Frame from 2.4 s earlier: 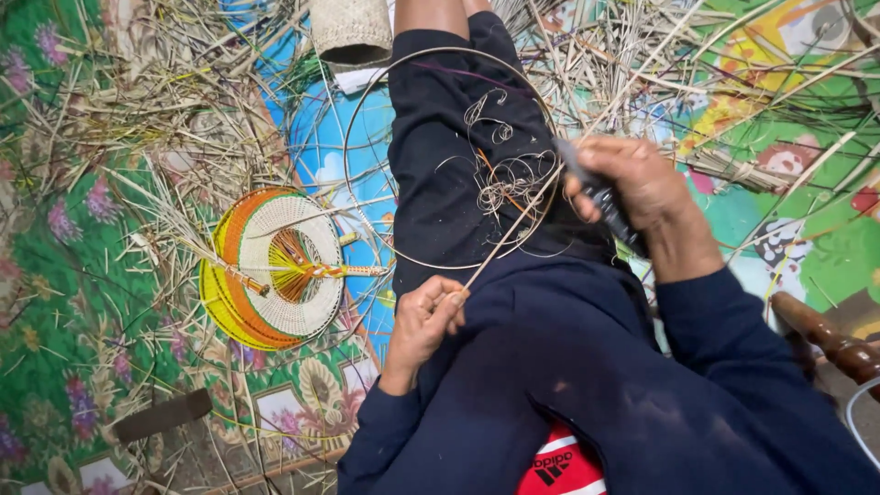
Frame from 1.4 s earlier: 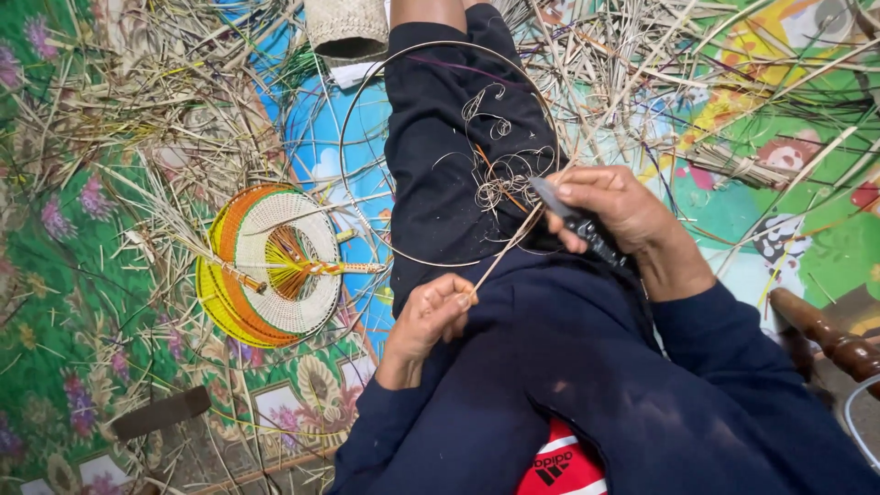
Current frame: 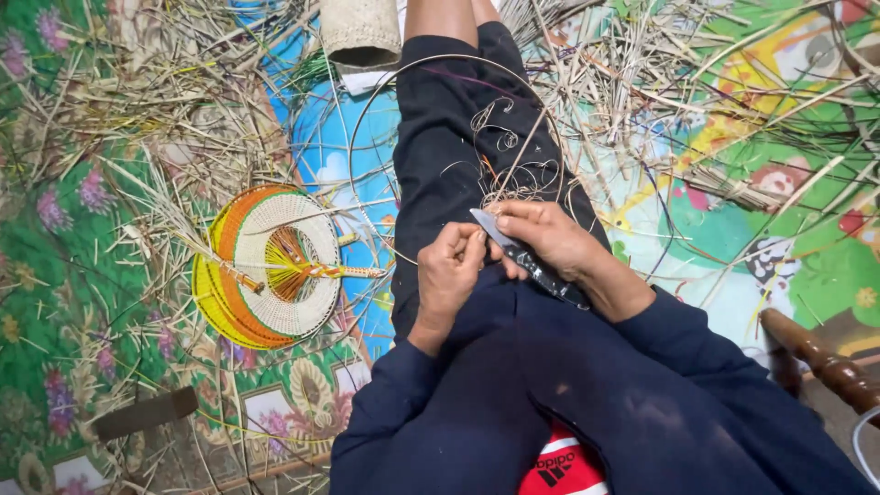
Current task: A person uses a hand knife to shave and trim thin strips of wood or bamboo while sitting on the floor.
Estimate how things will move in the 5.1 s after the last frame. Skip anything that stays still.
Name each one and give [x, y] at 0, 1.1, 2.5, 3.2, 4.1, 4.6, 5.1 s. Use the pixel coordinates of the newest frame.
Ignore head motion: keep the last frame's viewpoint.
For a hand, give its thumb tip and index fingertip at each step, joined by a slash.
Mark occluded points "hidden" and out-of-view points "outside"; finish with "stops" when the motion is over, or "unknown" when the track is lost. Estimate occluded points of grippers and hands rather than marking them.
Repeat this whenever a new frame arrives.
black-handled knife: [525, 258] [635, 178] [576, 230] [780, 153] [662, 220] stops
thin pale bamboo strip: [516, 168] [511, 210] [519, 229] [445, 181] [379, 219] [450, 147] [547, 209]
left hand: [482, 236]/[483, 233] [402, 299]/[406, 298] [455, 294]/[459, 292] [352, 313]/[354, 305] [414, 276]/[415, 265] [426, 269]/[428, 259] [504, 237]/[507, 231]
right hand: [502, 223]/[485, 212] [633, 124]/[624, 119] [565, 196]/[542, 189] [816, 86]/[804, 78] [672, 191]/[671, 195] [572, 268]/[585, 272] [566, 269]/[557, 260]

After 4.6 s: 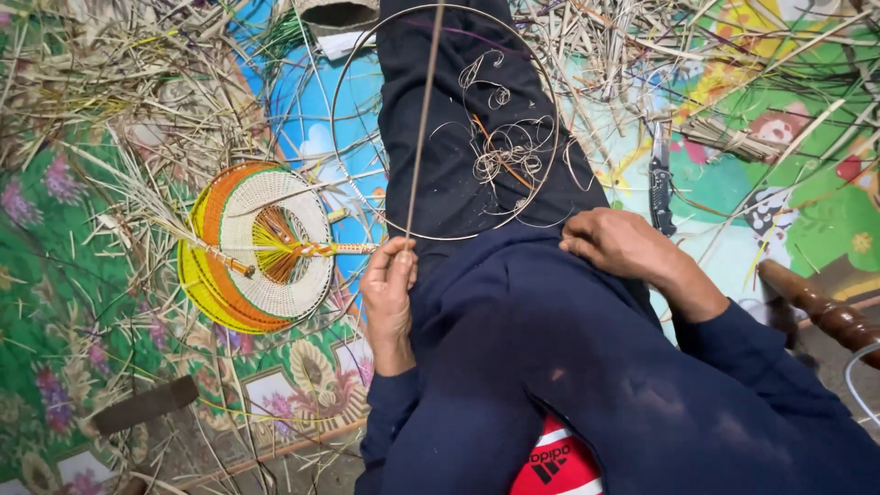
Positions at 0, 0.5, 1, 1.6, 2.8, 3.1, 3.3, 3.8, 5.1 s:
thin pale bamboo strip: [425, 117] [533, 181] [538, 181] [527, 189] [536, 171] [536, 170] [532, 168] [525, 167] [374, 244]
left hand: [407, 252]/[409, 242] [488, 214]/[491, 207] [517, 235]/[521, 230] [499, 218]/[494, 199] [497, 211]/[498, 205] [496, 209]/[497, 204] [492, 209]/[494, 205] [481, 210]/[481, 211] [62, 345]/[82, 339]
right hand: [562, 242]/[575, 245] [555, 245]/[546, 235] [546, 225]/[544, 214] [532, 231]/[518, 222] [510, 223]/[501, 224] [505, 217]/[496, 221] [502, 217]/[493, 220] [497, 215]/[490, 222] [502, 218]/[507, 226]

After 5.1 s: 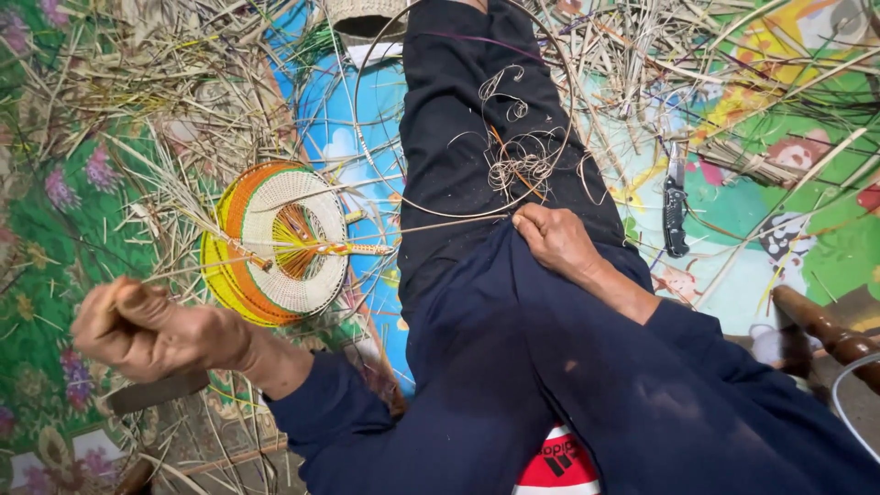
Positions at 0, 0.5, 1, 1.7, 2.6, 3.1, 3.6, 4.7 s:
thin pale bamboo strip: [399, 231] [368, 271] [466, 190] [508, 195] [509, 236] [486, 249] [474, 250] [482, 251]
left hand: [115, 289]/[129, 290] [14, 401]/[39, 383] [285, 260]/[295, 257] [328, 249]/[333, 250] [416, 209]/[428, 194] [470, 227]/[469, 224] [476, 235]/[472, 233] [426, 203]/[435, 203]
right hand: [520, 221]/[524, 230] [533, 216]/[529, 220] [583, 192]/[579, 176] [662, 150]/[648, 141] [581, 159]/[580, 132] [518, 198]/[510, 192] [487, 221]/[481, 220] [563, 146]/[551, 143]

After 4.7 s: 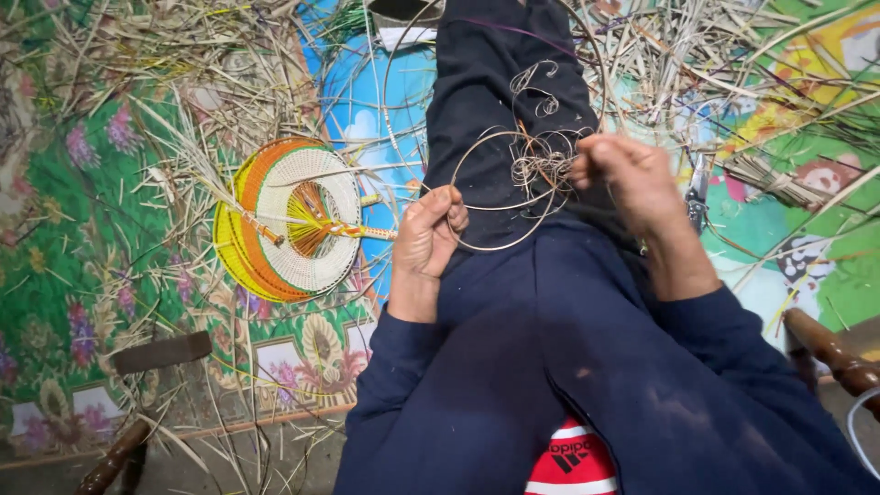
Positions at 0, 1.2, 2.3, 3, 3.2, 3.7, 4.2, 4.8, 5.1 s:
thin pale bamboo strip: [502, 247] [507, 235] [509, 233] [508, 231] [507, 230] [506, 231] [509, 234] [513, 244] [503, 256]
left hand: [448, 194]/[457, 194] [463, 186]/[471, 187] [460, 186]/[467, 184] [456, 186]/[466, 186] [455, 186]/[464, 186] [452, 186]/[460, 182] [448, 181]/[459, 181] [448, 178]/[462, 182] [441, 178]/[456, 187]
right hand: [598, 146]/[585, 142] [593, 156]/[564, 164] [577, 166]/[560, 169] stops

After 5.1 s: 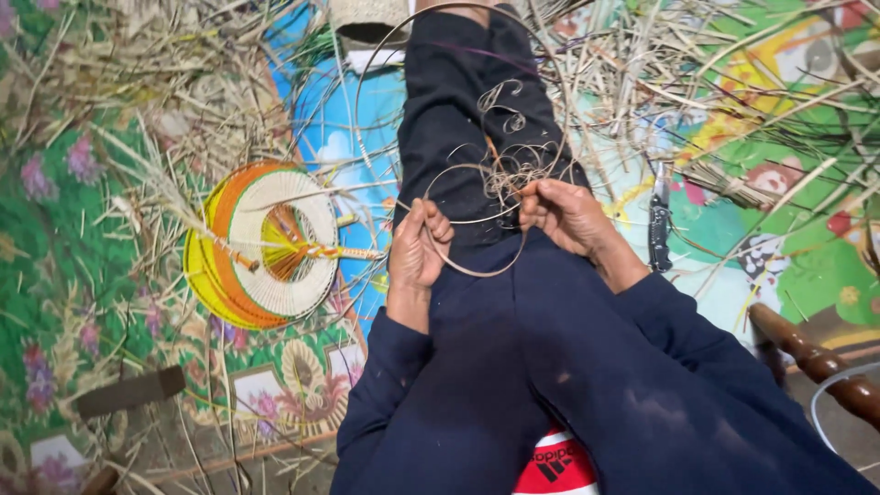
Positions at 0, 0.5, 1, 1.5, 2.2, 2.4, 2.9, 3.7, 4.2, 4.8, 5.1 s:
thin pale bamboo strip: [481, 274] [482, 260] [353, 269] [358, 257] [367, 236] [368, 235] [365, 226] hidden hidden hidden hidden
thin orange strip: hidden hidden hidden hidden hidden hidden hidden [496, 240] [473, 236] [493, 229] [542, 215]
left hand: [416, 200]/[432, 209] [376, 222]/[378, 217] [330, 293]/[336, 293] [299, 315]/[292, 312] [348, 276]/[337, 269] [352, 276]/[343, 268] [351, 266]/[340, 259] [528, 269]/[532, 257] [514, 264]/[512, 266] [433, 265]/[434, 261] [400, 274]/[400, 267]
right hand: [544, 184]/[529, 185] [549, 179]/[534, 182] [553, 177]/[537, 180] [693, 182]/[682, 180] [854, 256]/[835, 254] [844, 265]/[834, 275] [843, 268]/[836, 275] [544, 265]/[537, 264] [566, 216]/[571, 220] [684, 129]/[682, 133] [731, 178]/[726, 163]

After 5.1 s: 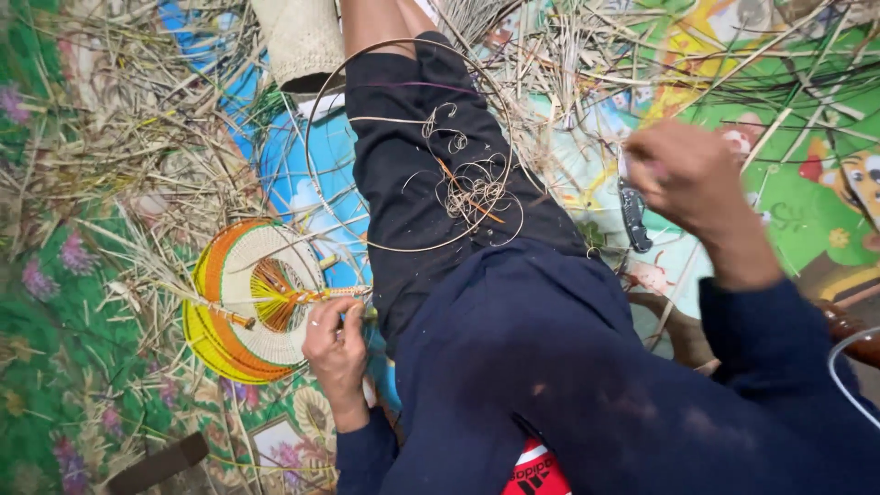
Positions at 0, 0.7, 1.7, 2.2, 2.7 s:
thin orange strip: [474, 231] [478, 208] [488, 241] [413, 257] [315, 379]
left hand: [359, 311]/[357, 306] [159, 358]/[173, 358] [456, 260]/[456, 262] [440, 283]/[458, 255] outside/[151, 461]
right hand: [642, 161]/[631, 149] outside [541, 196]/[522, 204] [467, 276]/[460, 288] [464, 299]/[443, 288]

